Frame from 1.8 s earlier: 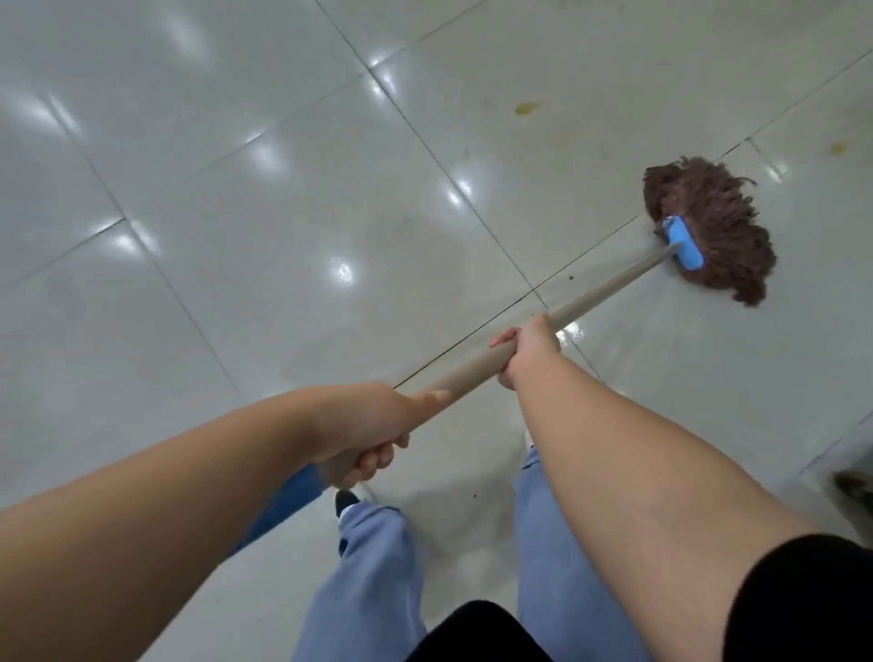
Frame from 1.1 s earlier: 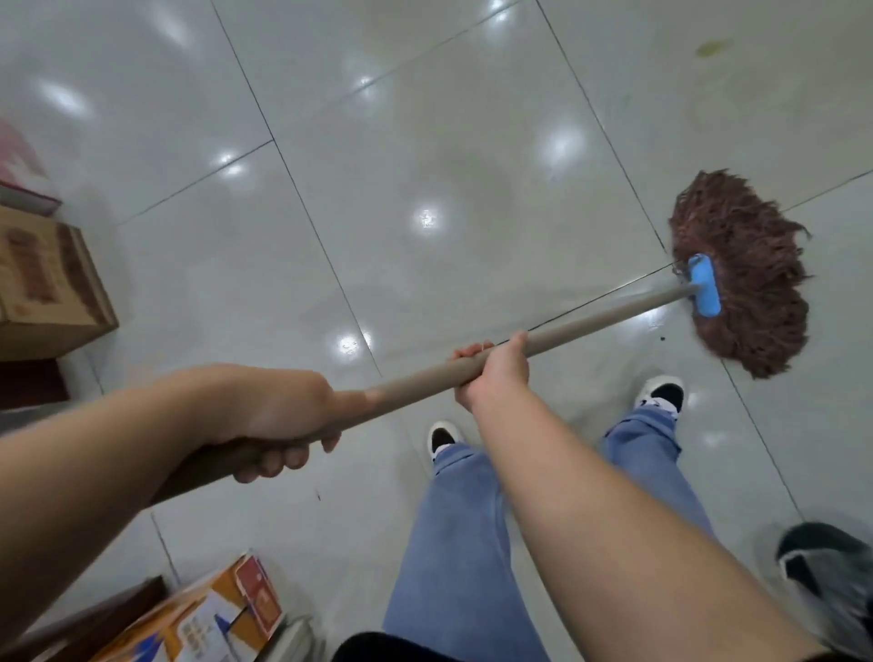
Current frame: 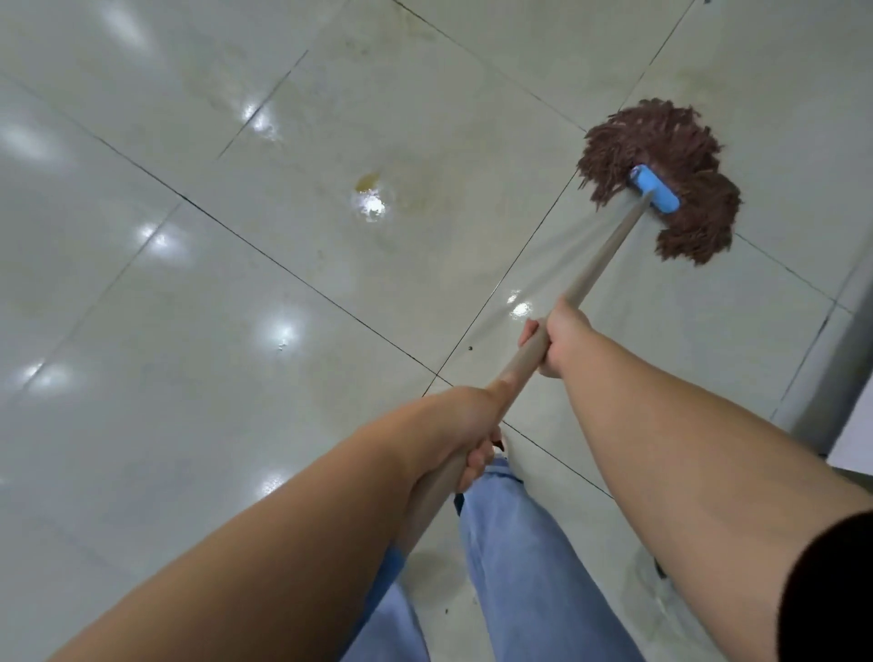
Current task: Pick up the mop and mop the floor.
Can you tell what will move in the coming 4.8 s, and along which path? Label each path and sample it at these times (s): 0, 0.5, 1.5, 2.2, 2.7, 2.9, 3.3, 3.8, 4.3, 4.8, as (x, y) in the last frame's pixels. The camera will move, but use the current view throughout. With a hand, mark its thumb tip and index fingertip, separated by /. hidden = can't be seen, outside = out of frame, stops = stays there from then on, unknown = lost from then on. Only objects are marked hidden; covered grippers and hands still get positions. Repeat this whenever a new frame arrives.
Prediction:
brown string mop with long handle: (578, 289) (297, 545) (824, 148) outside outside outside outside outside (860, 3) outside
left hand: (517, 379)/(495, 436) outside (808, 221)/(813, 272) outside outside outside outside outside (833, 54)/(847, 85) outside
right hand: (550, 299)/(535, 314) (303, 507)/(274, 532) (731, 183)/(732, 193) outside outside outside outside outside (773, 50)/(777, 61) outside

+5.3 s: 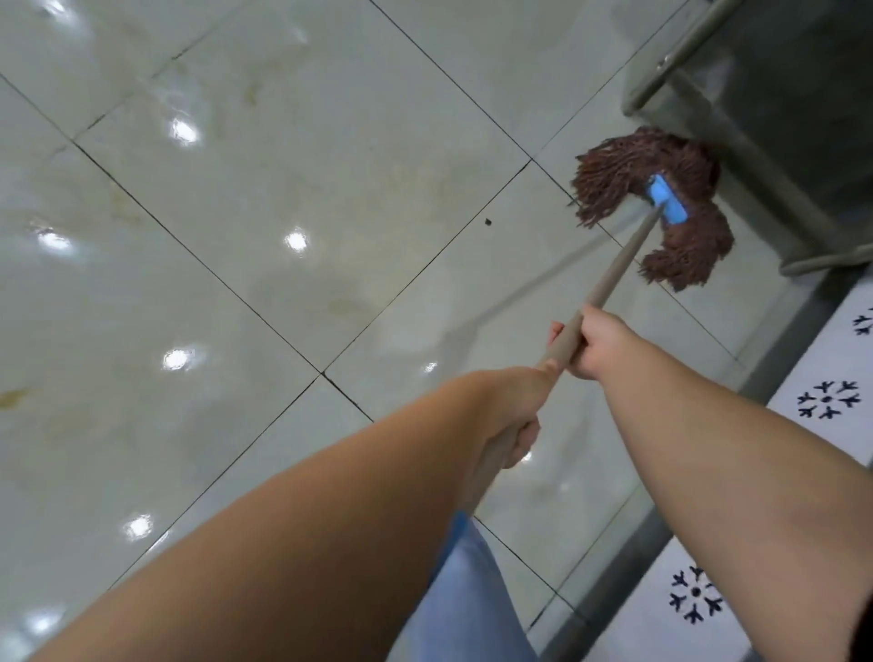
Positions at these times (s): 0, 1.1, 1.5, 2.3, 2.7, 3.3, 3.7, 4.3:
brown string mop with long handle: (599, 296) outside (253, 277) (389, 131) outside outside (205, 136) (345, 29)
left hand: (558, 355)/(535, 423) outside (118, 367)/(60, 457) (317, 168)/(283, 242) outside outside (66, 175)/(14, 257) (275, 54)/(238, 109)
right hand: (573, 309)/(566, 321) outside (267, 305)/(243, 315) (393, 185)/(379, 185) (61, 394)/(23, 407) outside (230, 174)/(220, 195) (356, 87)/(342, 88)

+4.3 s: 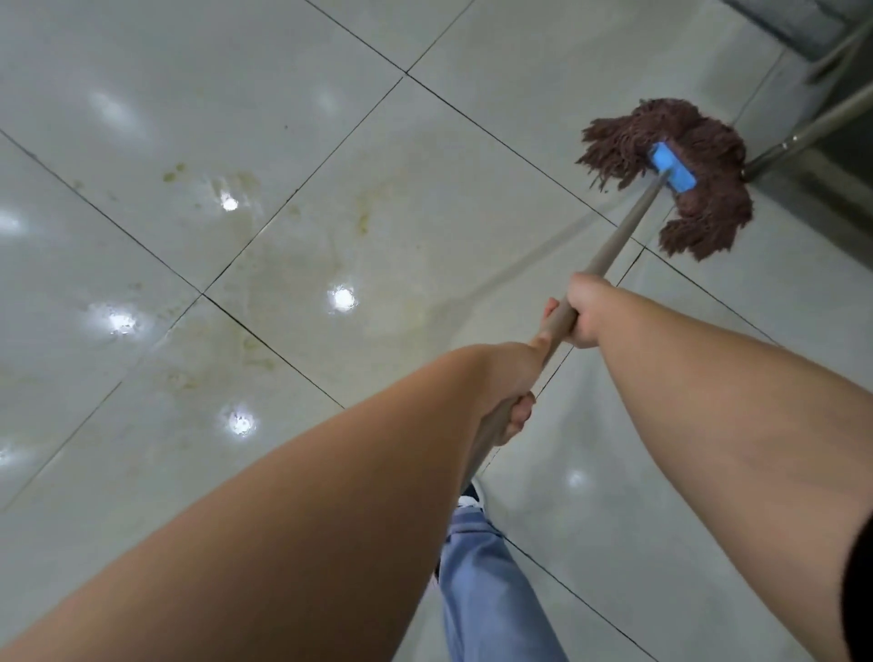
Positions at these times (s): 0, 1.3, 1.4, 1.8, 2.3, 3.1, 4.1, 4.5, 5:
brown string mop with long handle: (600, 266) outside outside outside outside outside outside outside outside
left hand: (556, 323)/(530, 392) outside outside outside outside outside outside outside unknown
right hand: (564, 283)/(561, 294) outside outside outside outside outside outside outside outside

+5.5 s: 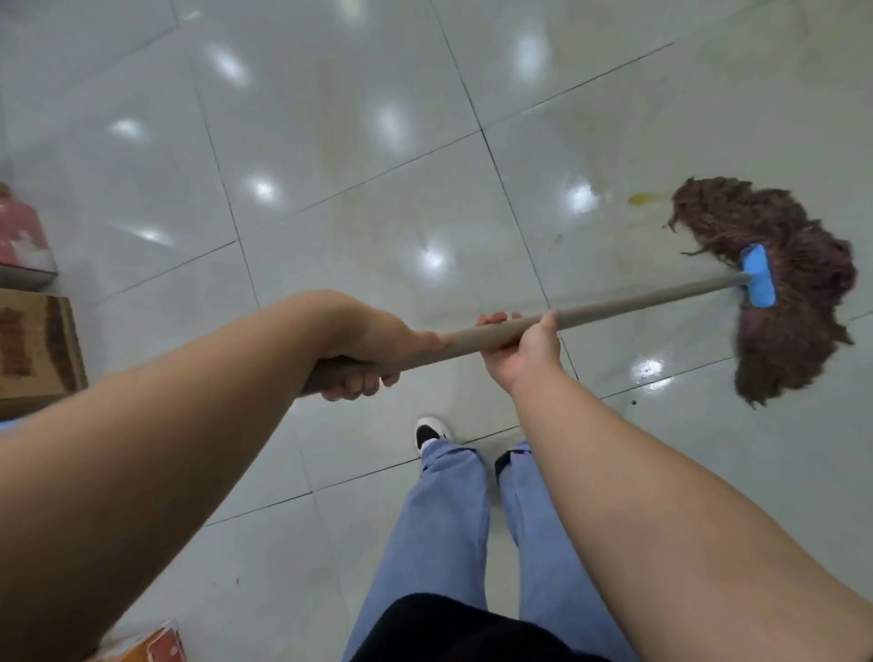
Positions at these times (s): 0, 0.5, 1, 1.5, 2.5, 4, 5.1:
brown string mop with long handle: (573, 317) (708, 319) (289, 368) (169, 386) (484, 329) (211, 472) outside
left hand: (449, 341)/(384, 379) (644, 362)/(572, 405) (177, 389)/(116, 417) (37, 408)/outside (397, 355)/(351, 389) (73, 511)/(63, 532) outside
right hand: (548, 304)/(515, 316) (684, 323)/(657, 337) (304, 350)/(279, 360) (186, 366)/(161, 381) (487, 326)/(464, 338) (265, 444)/(231, 450) outside

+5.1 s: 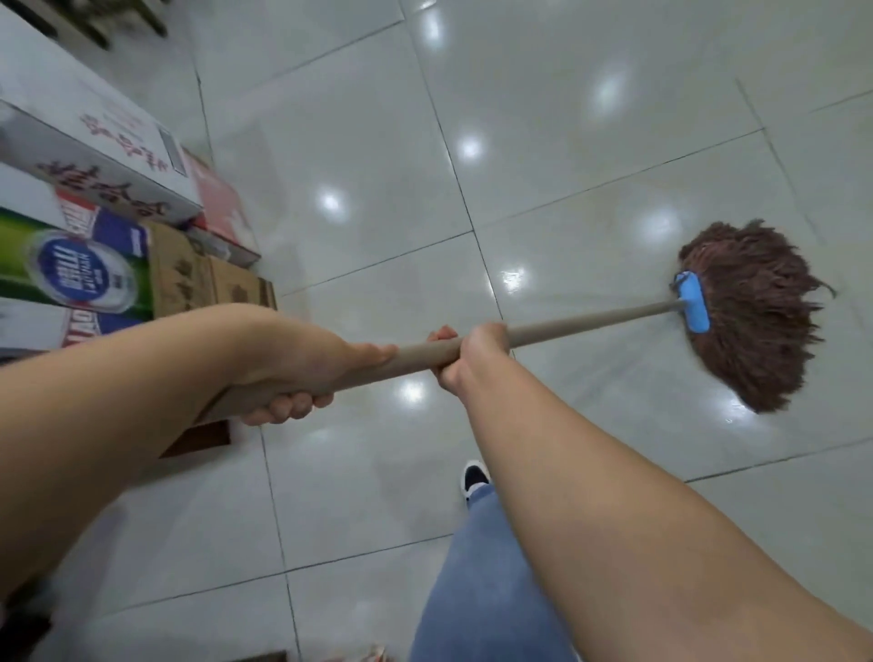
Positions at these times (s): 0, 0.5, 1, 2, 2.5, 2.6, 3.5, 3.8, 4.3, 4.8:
brown string mop with long handle: (524, 334) (694, 240) outside outside outside outside outside outside outside outside
left hand: (402, 352)/(319, 400) (592, 248)/(525, 287) outside outside outside outside outside outside outside outside
right hand: (488, 321)/(461, 332) (636, 245)/(609, 258) outside outside outside outside outside outside outside outside

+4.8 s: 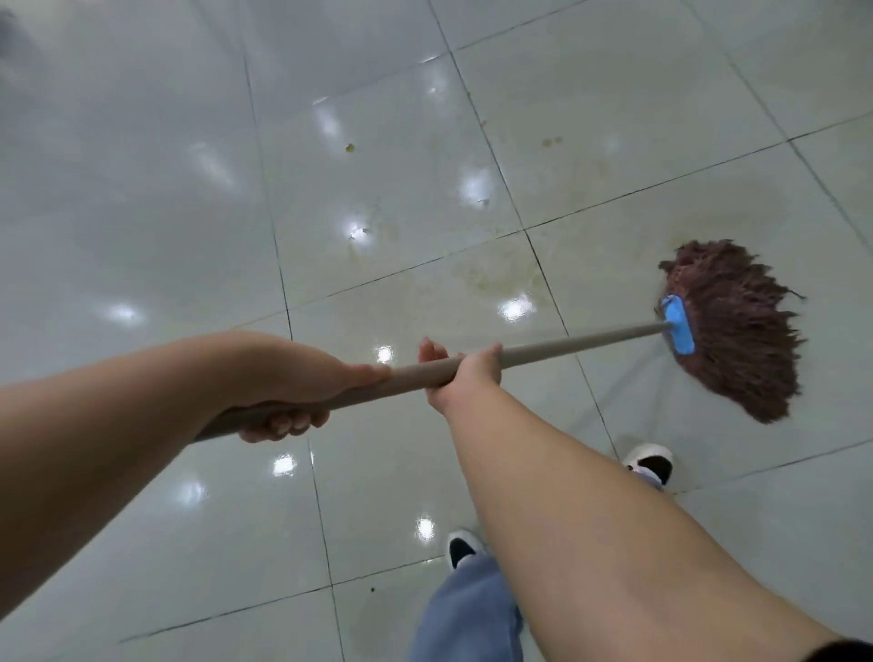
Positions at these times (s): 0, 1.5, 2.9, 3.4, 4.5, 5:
brown string mop with long handle: (518, 355) (605, 227) (392, 169) (323, 189) (28, 213) (160, 173)
left hand: (393, 376)/(313, 421) (520, 242)/(479, 267) (324, 184)/(286, 209) (246, 216)/(209, 229) outside (83, 171)/(58, 195)
right hand: (489, 331)/(454, 352) (585, 240)/(557, 254) (411, 203)/(390, 210) (354, 217)/(332, 226) (68, 229)/(38, 229) (217, 199)/(195, 205)

